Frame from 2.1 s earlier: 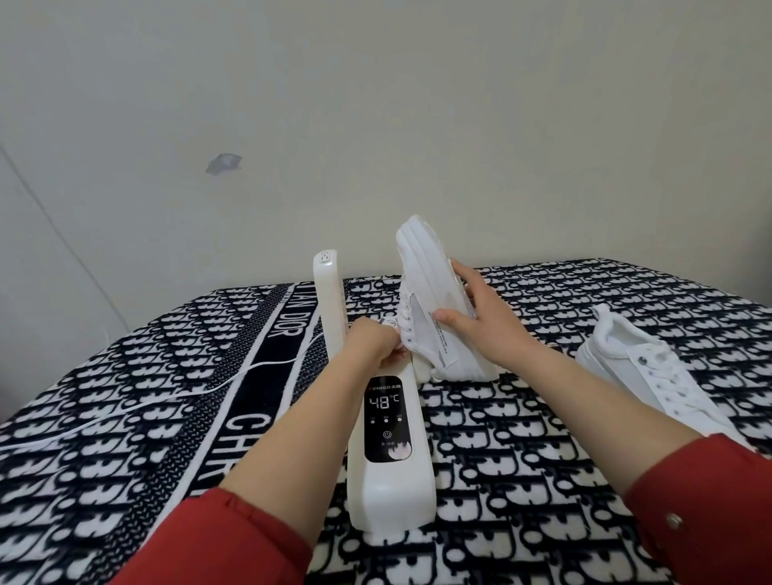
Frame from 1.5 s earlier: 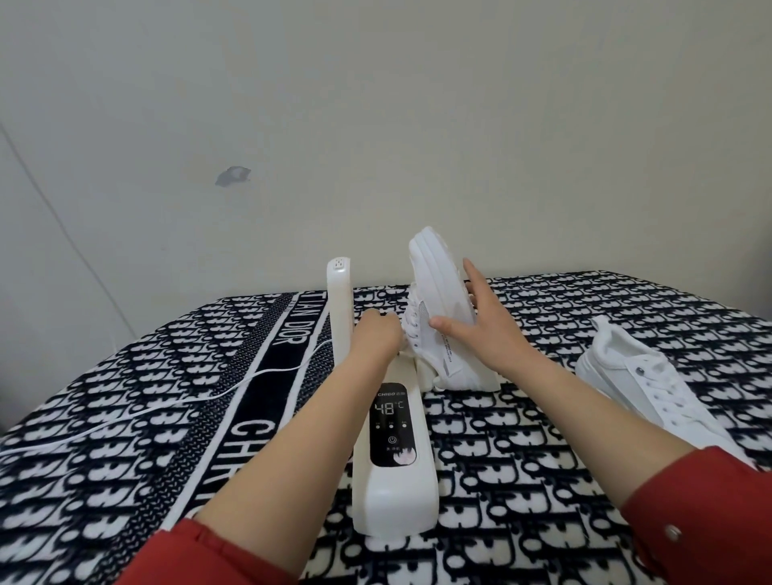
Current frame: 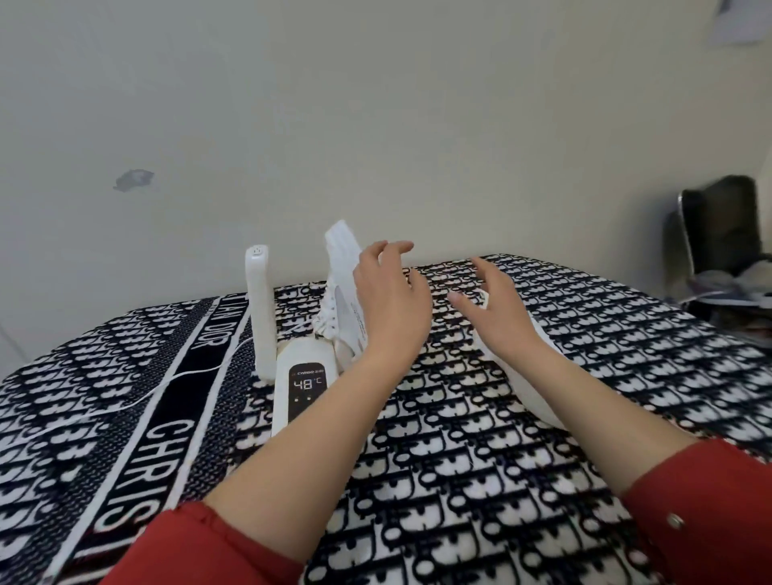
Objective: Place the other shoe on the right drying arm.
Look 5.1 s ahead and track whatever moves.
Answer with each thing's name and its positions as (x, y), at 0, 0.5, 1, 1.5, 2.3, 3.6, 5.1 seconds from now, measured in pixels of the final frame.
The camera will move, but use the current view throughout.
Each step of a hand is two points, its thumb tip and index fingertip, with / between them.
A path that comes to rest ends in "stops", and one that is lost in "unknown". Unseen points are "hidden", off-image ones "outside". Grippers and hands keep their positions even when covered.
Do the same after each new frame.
white sneaker: (521, 372) (533, 356) (533, 354) (525, 331) (503, 315) (458, 348) (253, 280)
left hand: (409, 272)/(410, 243) (500, 327)/(486, 310) (517, 332)/(508, 318) (504, 305)/(501, 316) (475, 313)/(484, 306) (432, 323)/(438, 336) (221, 253)/(291, 253)
right hand: (448, 292)/(472, 260) (510, 376)/(554, 340) (518, 392)/(551, 361) (538, 371)/(548, 309) (493, 317)/(490, 316) (483, 322)/(489, 350) (327, 240)/(335, 277)

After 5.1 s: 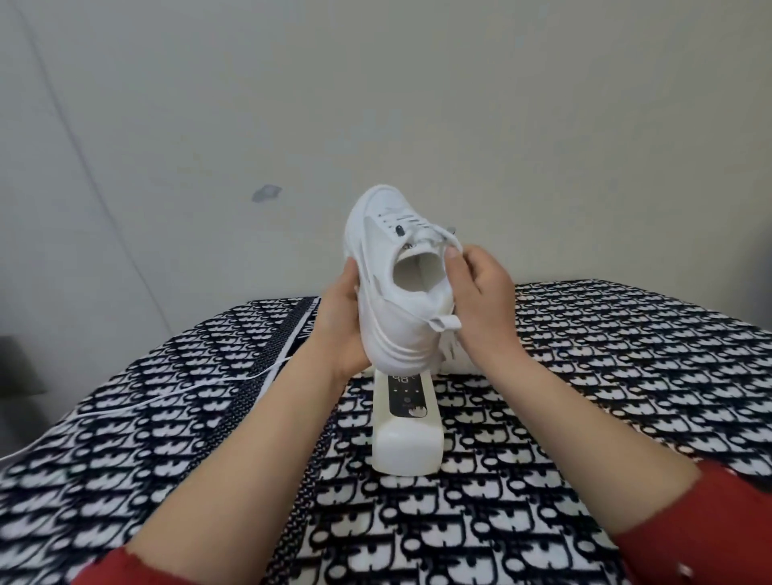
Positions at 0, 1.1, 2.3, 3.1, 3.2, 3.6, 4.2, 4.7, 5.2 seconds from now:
white sneaker: (398, 275) (325, 270) (356, 217) (345, 256) (344, 261) (349, 281) (347, 293) (345, 300) (345, 305)
left hand: (363, 254)/(413, 259) (281, 255)/(328, 256) (341, 224)/(334, 194) (329, 260)/(326, 236) (328, 265)/(326, 241) (332, 284)/(331, 259) (334, 294)/(332, 270) (333, 303)/(333, 279) (333, 314)/(332, 289)
right hand: (451, 248)/(457, 280) (369, 238)/(370, 238) (393, 260)/(384, 242) (378, 296)/(369, 275) (378, 300)/(370, 280) (380, 322)/(374, 300) (383, 329)/(372, 310) (382, 334)/(373, 318) (388, 338)/(374, 324)

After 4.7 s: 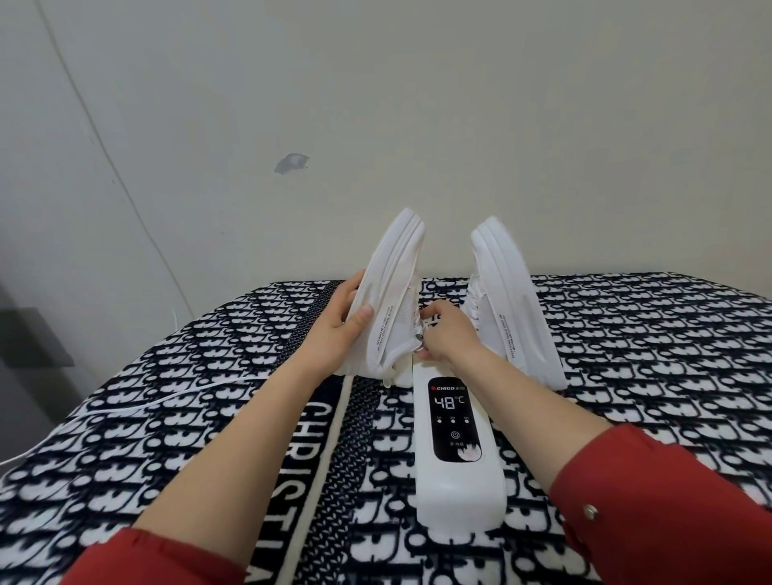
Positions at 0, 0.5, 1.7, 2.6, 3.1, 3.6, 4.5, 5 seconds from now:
left hand: (374, 305)/(373, 274) (371, 317)/(371, 286) (376, 324)/(370, 292) (384, 269)/(377, 262) (384, 271)/(377, 268) (383, 272)/(377, 268) (387, 273)/(381, 268) (400, 281)/(350, 259)
right hand: (427, 338)/(417, 319) (434, 343)/(419, 327) (427, 355)/(417, 332) (496, 272)/(518, 248) (498, 272)/(519, 248) (499, 275)/(523, 250) (496, 269)/(516, 249) (501, 288)/(552, 249)

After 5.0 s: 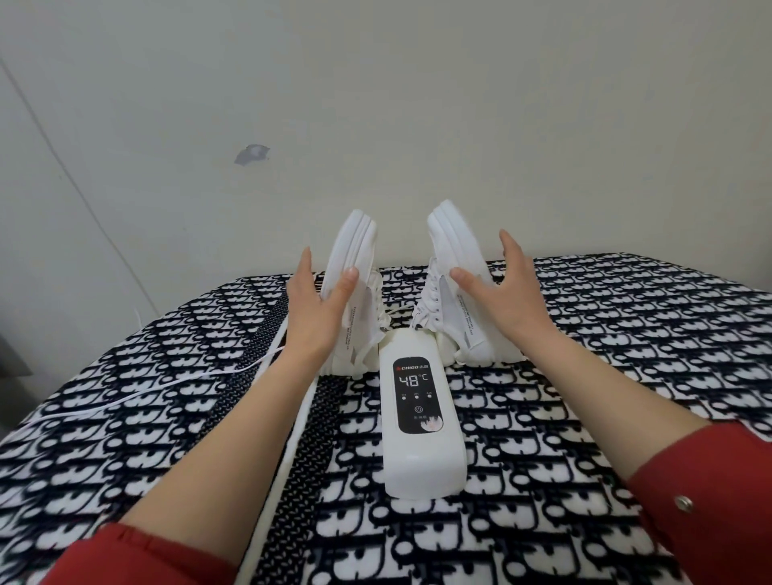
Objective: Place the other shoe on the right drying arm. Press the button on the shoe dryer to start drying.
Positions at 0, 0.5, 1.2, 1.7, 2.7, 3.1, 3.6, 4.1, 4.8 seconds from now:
left hand: (355, 266)/(308, 247) (361, 338)/(323, 305) (390, 387)/(406, 390) (384, 390)/(394, 381) (383, 403)/(391, 383) stops
right hand: (453, 269)/(501, 231) (462, 308)/(496, 272) (421, 404)/(420, 392) (419, 406)/(433, 384) stops

